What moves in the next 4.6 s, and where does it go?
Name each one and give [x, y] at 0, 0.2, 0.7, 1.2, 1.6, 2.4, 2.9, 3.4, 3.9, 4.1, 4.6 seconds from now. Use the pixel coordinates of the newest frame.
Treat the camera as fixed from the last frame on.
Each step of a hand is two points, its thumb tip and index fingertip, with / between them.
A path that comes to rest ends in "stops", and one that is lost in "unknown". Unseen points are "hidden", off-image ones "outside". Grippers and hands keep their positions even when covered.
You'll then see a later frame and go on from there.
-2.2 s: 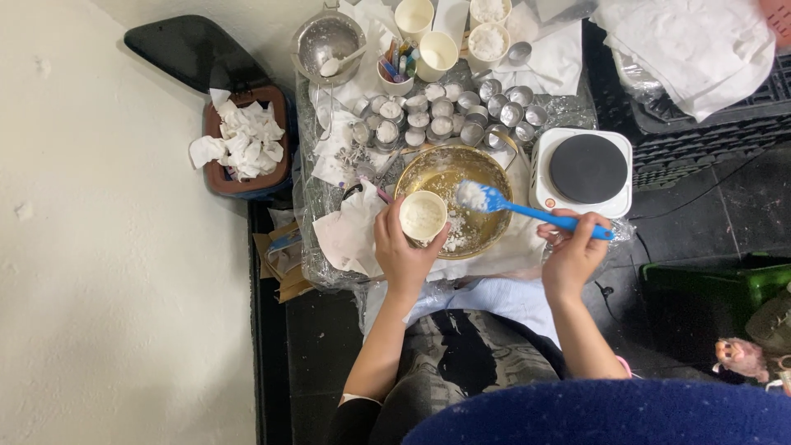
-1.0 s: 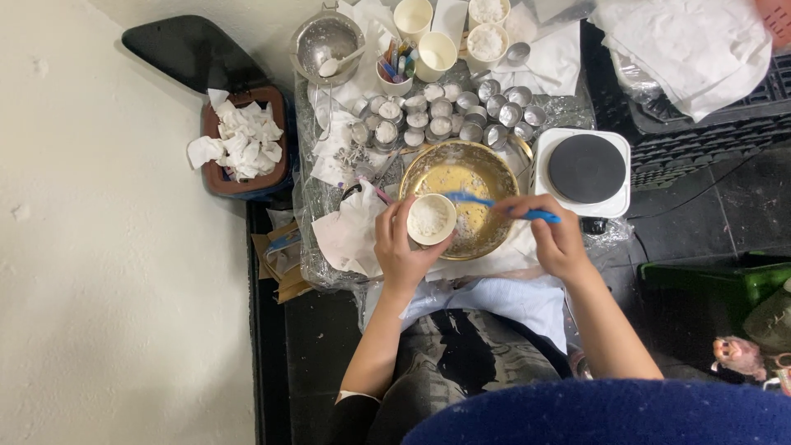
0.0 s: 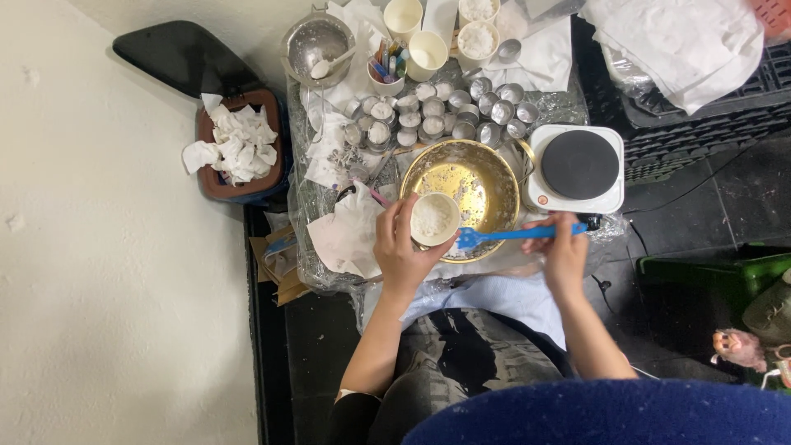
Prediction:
blue silicone spatula: [517, 234] [501, 241] [538, 211] [509, 227] [500, 193] [483, 205] [497, 207] [560, 147] [474, 179] [469, 184] [458, 192]
gold metal pot with handles: [460, 200] [460, 200] [460, 200] [460, 200] [460, 200] [460, 200] [453, 207] [503, 138] [416, 180] [413, 187] [427, 181]
white paper cup: [434, 220] [429, 219] [419, 218] [423, 218] [412, 214] [362, 198] [349, 200] [427, 206] hidden hidden hidden
left hand: [456, 231]/[414, 197] [452, 228]/[410, 196] [441, 230]/[401, 198] [444, 231]/[408, 196] [431, 231]/[397, 196] [385, 207]/[344, 182] [370, 204]/[330, 186] [456, 220]/[429, 184] [369, 250]/[376, 195] [389, 246]/[384, 210] [405, 248]/[397, 214]
right hand: [570, 214]/[547, 225] [540, 233]/[527, 235] [599, 217]/[581, 217] [550, 257]/[543, 245] [526, 202]/[518, 198] [490, 227]/[520, 209] [504, 233]/[520, 202] [566, 183]/[586, 142] [489, 209]/[505, 170] [478, 216]/[501, 172] [468, 206]/[475, 190]

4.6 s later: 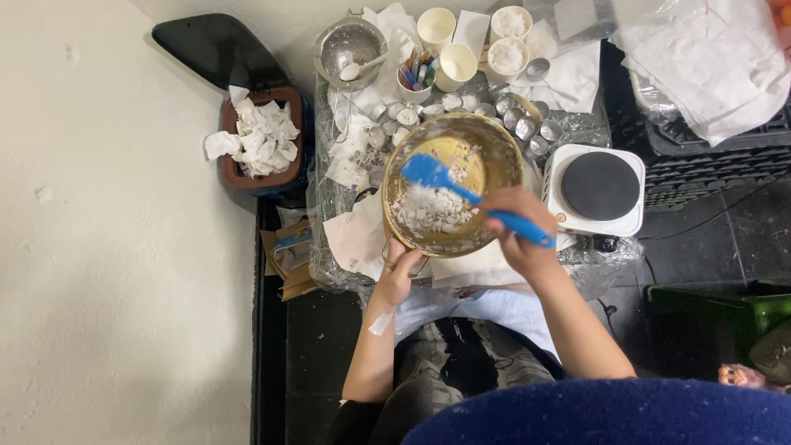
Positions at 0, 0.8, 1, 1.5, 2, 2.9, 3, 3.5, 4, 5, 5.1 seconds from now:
blue silicone spatula: [478, 200] [505, 204] [508, 206] [459, 223] [485, 224] [530, 180] [521, 182] [483, 200] [507, 188] [525, 197] [526, 197]
gold metal pot with handles: [452, 185] [444, 186] [450, 192] [445, 180] [436, 182] [431, 182] [426, 183] [424, 181] [409, 184] [376, 182] [376, 182]
left hand: [417, 252]/[411, 218] [412, 252]/[407, 218] [417, 260]/[417, 226] [411, 248]/[408, 213] [408, 249]/[376, 200] [407, 250]/[369, 201] [406, 250]/[370, 205] [412, 248]/[370, 206] [398, 247]/[389, 216] [369, 248]/[333, 211] [370, 248]/[334, 211]
right hand: [487, 215]/[495, 200] [492, 216]/[502, 206] [499, 213]/[507, 203] [466, 234]/[466, 226] [484, 228]/[482, 225] [547, 158]/[540, 173] [539, 158]/[532, 173] [499, 178]/[501, 185] [537, 168]/[538, 173] [556, 180]/[557, 187] [555, 180]/[558, 186]

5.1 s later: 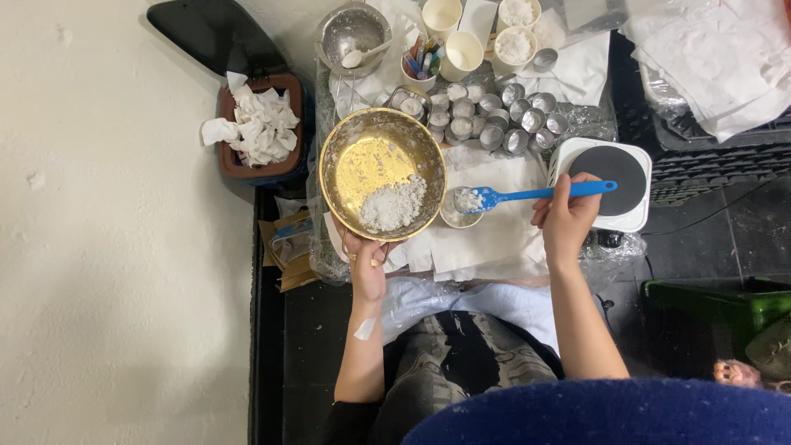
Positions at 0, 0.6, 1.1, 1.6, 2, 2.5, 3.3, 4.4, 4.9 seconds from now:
blue silicone spatula: [535, 193] [534, 207] [522, 179] [467, 215] [475, 223] [525, 179] [486, 202] [519, 187] [530, 195]
gold metal pot with handles: [382, 174] [385, 175] [412, 178] [424, 176] [428, 177] [427, 177] [418, 169] [391, 176] [382, 177]
left hand: [375, 241]/[339, 203] [377, 241]/[342, 203] [390, 246]/[356, 199] [403, 247]/[365, 192] [404, 247]/[369, 187] [404, 246]/[366, 188] [413, 233]/[364, 194] [389, 238]/[342, 198] [382, 241]/[332, 204]
right hand: [565, 176]/[568, 182] [545, 198]/[558, 203] [550, 172]/[556, 168] [489, 224]/[484, 215] [492, 240]/[488, 227] [543, 184]/[539, 177] [511, 187]/[500, 194] [558, 172]/[543, 180] [563, 180]/[552, 184]

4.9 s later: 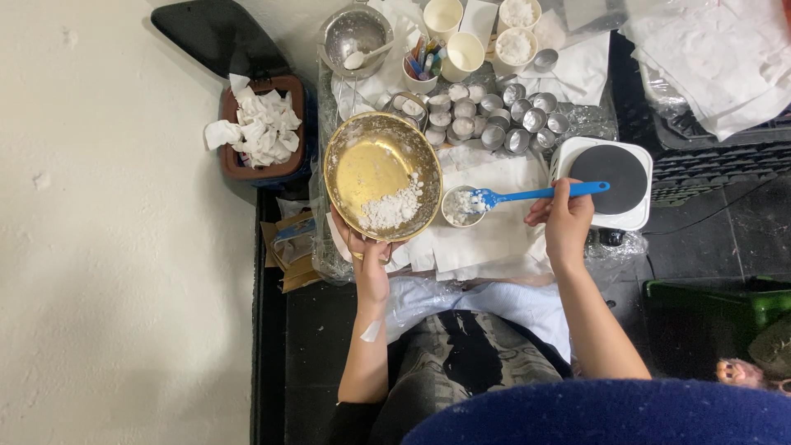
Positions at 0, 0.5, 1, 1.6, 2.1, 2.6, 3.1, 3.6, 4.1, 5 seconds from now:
blue silicone spatula: [531, 194] [515, 205] [552, 183] [514, 170] [487, 196] [476, 194] [510, 184] [529, 190] [523, 195] [523, 157]
gold metal pot with handles: [383, 177] [385, 178] [402, 178] [420, 176] [417, 171] [425, 172] [408, 175] [391, 178] [393, 177] [419, 176]
left hand: [382, 241]/[332, 203] [382, 243]/[336, 204] [390, 247]/[348, 198] [399, 249]/[363, 197] [415, 244]/[364, 197] [421, 244]/[371, 197] [404, 247]/[355, 201] [393, 249]/[340, 203] [395, 249]/[341, 202] [398, 255]/[363, 197]
right hand: [564, 179]/[553, 183] [523, 202]/[529, 197] [587, 173]/[576, 174] [546, 148]/[535, 154] [514, 177]/[502, 187] [508, 175]/[496, 184] [546, 168]/[532, 176] [566, 174]/[552, 183] [539, 187]/[538, 187] [546, 136]/[538, 143]

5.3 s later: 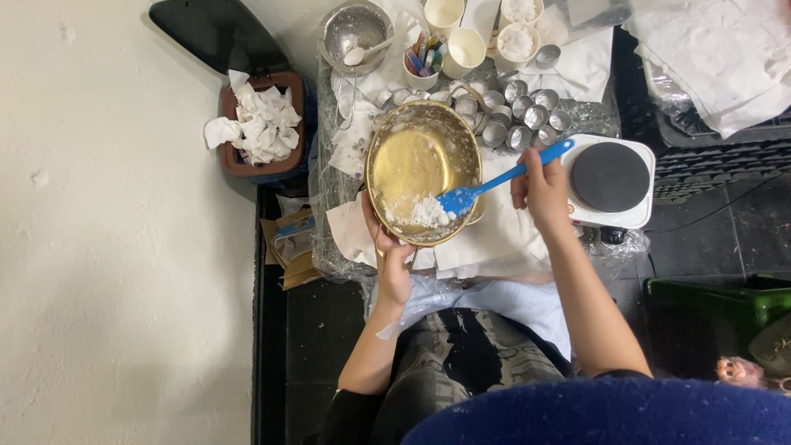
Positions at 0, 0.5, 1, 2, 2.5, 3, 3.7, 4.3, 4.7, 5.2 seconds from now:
blue silicone spatula: [506, 176] [477, 199] [497, 186] [525, 200] [525, 190] [491, 215] [487, 173] [505, 207] [498, 212] [502, 214]
gold metal pot with handles: [424, 173] [414, 173] [414, 174] [397, 176] [424, 169] [440, 163] [436, 165] [459, 160] stops
left hand: [409, 247]/[366, 192] [413, 243]/[360, 197] [408, 244]/[361, 195] [390, 248]/[346, 199] [401, 240]/[365, 181] [405, 229]/[380, 168] [404, 233]/[378, 171] [415, 214]/[397, 170] [413, 217]/[395, 174] [417, 221]/[402, 178]
right hand: [532, 151]/[522, 161] [503, 180]/[491, 191] [534, 169]/[520, 176] [540, 198]/[541, 195] [556, 200]/[549, 193] [511, 228]/[502, 226] [514, 195]/[501, 180] [529, 215]/[510, 212] [524, 220]/[508, 217] [523, 221]/[508, 218]

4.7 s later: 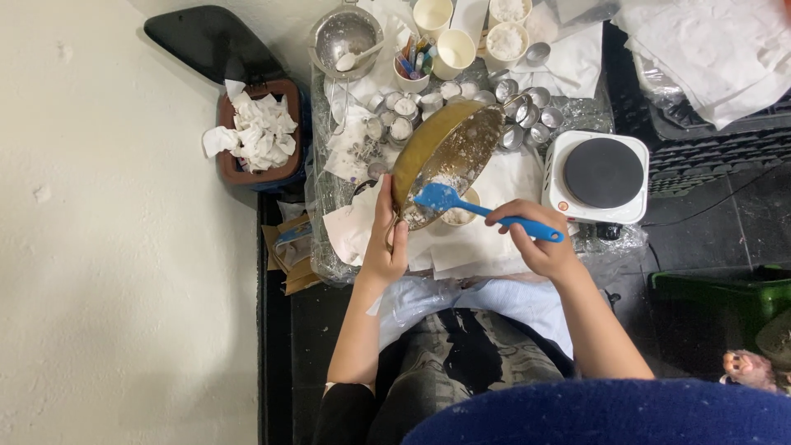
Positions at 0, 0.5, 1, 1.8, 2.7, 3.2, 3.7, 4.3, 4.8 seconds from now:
blue silicone spatula: [488, 213] [492, 214] [500, 206] [506, 205] [507, 212] [504, 223] [500, 219] stops
gold metal pot with handles: [446, 164] [452, 166] [458, 170] [459, 172] [459, 171] [460, 170] [461, 172] [457, 176] [454, 177]
left hand: [404, 220]/[385, 178] [409, 224]/[392, 182] [414, 231]/[399, 189] [414, 233]/[400, 190] [415, 232]/[402, 190] [415, 230]/[402, 188] [417, 232]/[405, 189] [414, 237]/[403, 193] [410, 236]/[398, 196]
right hand: [513, 220]/[498, 217] [512, 221]/[498, 218] [512, 212]/[504, 205] [513, 215]/[508, 206] [511, 225]/[505, 216] [517, 240]/[504, 231] [516, 234]/[501, 223] [517, 234]/[505, 225] [507, 231]/[502, 221]

